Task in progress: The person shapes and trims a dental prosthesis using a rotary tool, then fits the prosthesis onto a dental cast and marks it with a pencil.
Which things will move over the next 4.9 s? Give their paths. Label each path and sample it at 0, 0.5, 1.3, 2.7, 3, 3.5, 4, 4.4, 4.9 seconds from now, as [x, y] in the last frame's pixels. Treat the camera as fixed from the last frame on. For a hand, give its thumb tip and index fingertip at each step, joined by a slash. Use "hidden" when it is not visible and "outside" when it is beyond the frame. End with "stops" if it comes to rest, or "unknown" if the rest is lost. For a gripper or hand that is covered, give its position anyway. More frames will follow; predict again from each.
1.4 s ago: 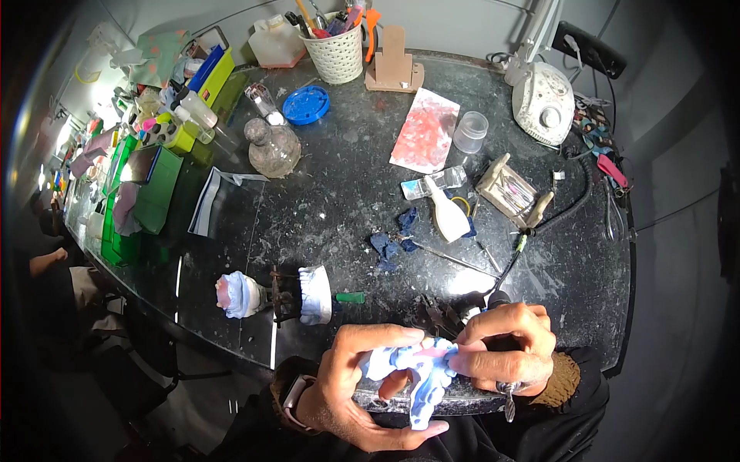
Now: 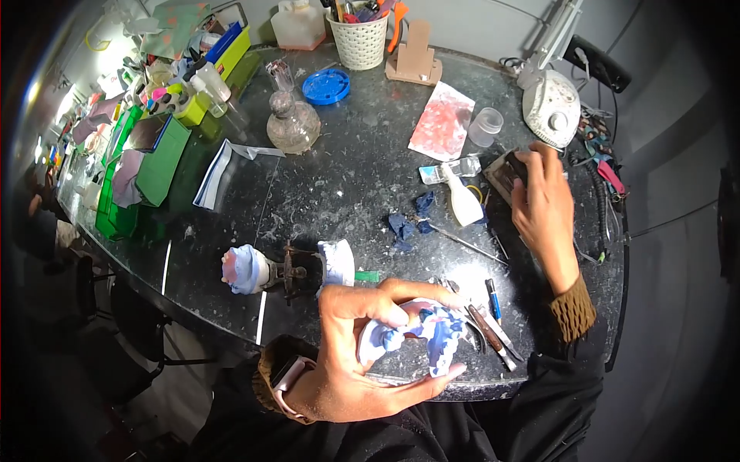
blue dental cast with pink prosthesis: [416, 333] [403, 305] [435, 326] [453, 337] [454, 333] [453, 336] [452, 337] [438, 341] [449, 330]
gray rotary handpiece: [526, 173] [539, 193] stops
blue pencil: [494, 300] [484, 285] [491, 329] [531, 295] [547, 319] [553, 336] [536, 373] [513, 409] [540, 342]
left hand: [456, 373]/[405, 311] [448, 339]/[385, 286] [469, 355]/[447, 308] [460, 348]/[444, 342] [470, 355]/[454, 296] [456, 362]/[461, 318] [452, 355]/[460, 306] [436, 367]/[449, 311] [443, 367]/[446, 300]
right hand: [528, 182]/[527, 158] [496, 305]/[508, 298] [474, 355]/[486, 325] [456, 359]/[494, 319] [480, 360]/[490, 340] [476, 362]/[499, 351] [459, 373]/[489, 374] [459, 406]/[462, 401] [470, 356]/[482, 352]

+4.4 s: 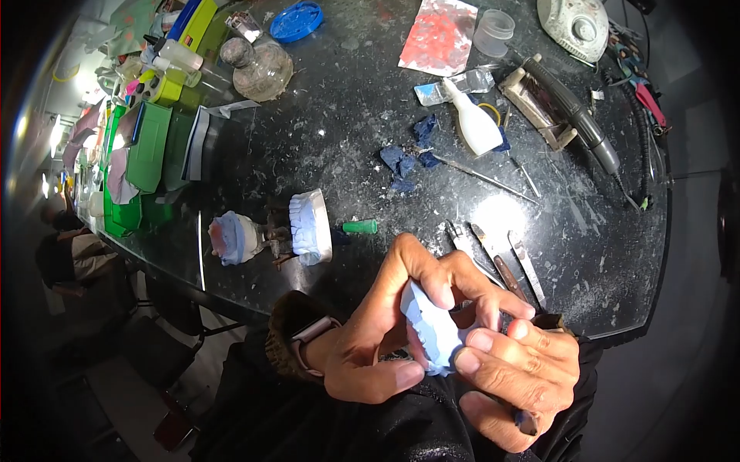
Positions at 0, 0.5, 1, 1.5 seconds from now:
blue dental cast with pink prosthesis: [431, 329] [444, 318] [439, 325] [446, 320]
blue pencil: [524, 419] [571, 352] [562, 364] [565, 294]
left hand: [419, 373]/[440, 296] [428, 374]/[435, 280] [428, 357]/[430, 292] [443, 354]/[418, 289]
right hand: [460, 405]/[459, 407] [475, 350]/[489, 352] [448, 343]/[495, 363] [450, 349]/[477, 299]

